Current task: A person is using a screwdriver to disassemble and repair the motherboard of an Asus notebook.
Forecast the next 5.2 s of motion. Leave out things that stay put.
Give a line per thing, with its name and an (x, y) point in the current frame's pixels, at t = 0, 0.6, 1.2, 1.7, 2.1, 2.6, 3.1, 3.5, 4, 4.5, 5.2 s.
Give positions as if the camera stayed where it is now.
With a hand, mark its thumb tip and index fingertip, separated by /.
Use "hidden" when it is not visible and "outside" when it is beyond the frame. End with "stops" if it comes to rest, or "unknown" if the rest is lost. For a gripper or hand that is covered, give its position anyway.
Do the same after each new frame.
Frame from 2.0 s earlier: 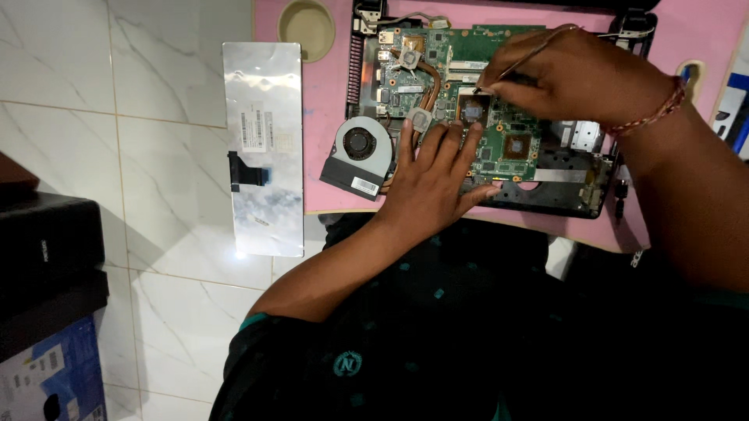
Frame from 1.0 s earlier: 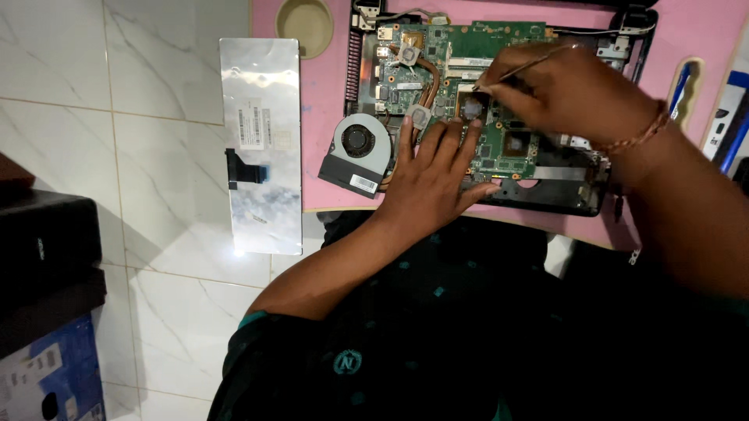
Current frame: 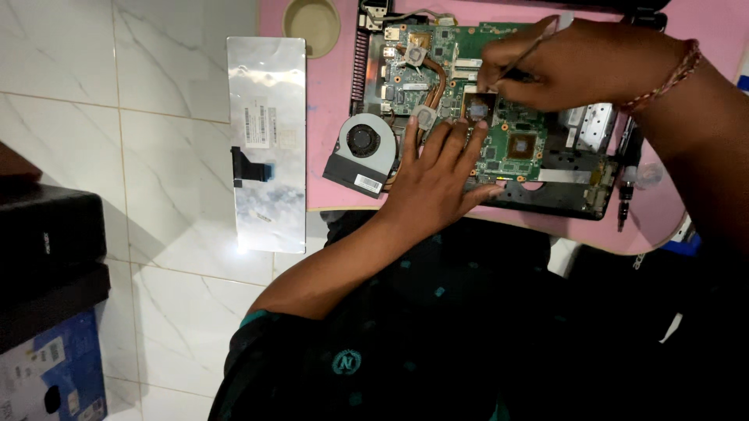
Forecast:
metal spudger pry tool: (529, 51) (539, 57) (525, 61) (520, 67) (545, 54) (583, 80) (581, 62) (521, 108) (529, 105) (541, 97) (550, 102)
right hand: (496, 91)/(486, 86) (493, 79)/(505, 85) (492, 81)/(522, 90) (491, 91)/(518, 98) (506, 90)/(517, 97) (565, 98)/(548, 104) (563, 87)/(540, 90) (504, 129)/(505, 126) (511, 117)/(494, 118) (512, 122)/(494, 111) (514, 124)/(492, 117)

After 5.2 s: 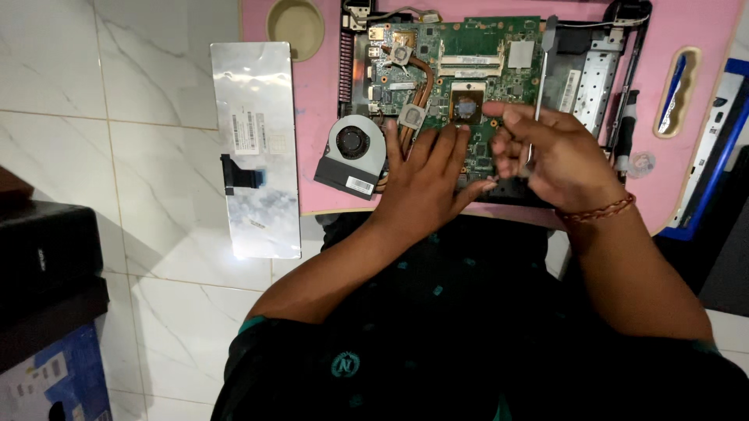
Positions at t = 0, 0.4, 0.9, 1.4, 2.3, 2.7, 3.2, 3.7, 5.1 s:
metal spudger pry tool: (540, 94) (540, 94) (541, 95) (554, 86) (543, 48) (541, 50) (530, 54) (509, 45) (514, 108)
right hand: (505, 118)/(483, 111) (504, 115)/(483, 111) (511, 112)/(486, 107) (520, 109)/(488, 106) (489, 67)/(492, 67) (489, 68)/(491, 65) (483, 72)/(488, 71) (480, 76)/(477, 65) (488, 128)/(490, 82)

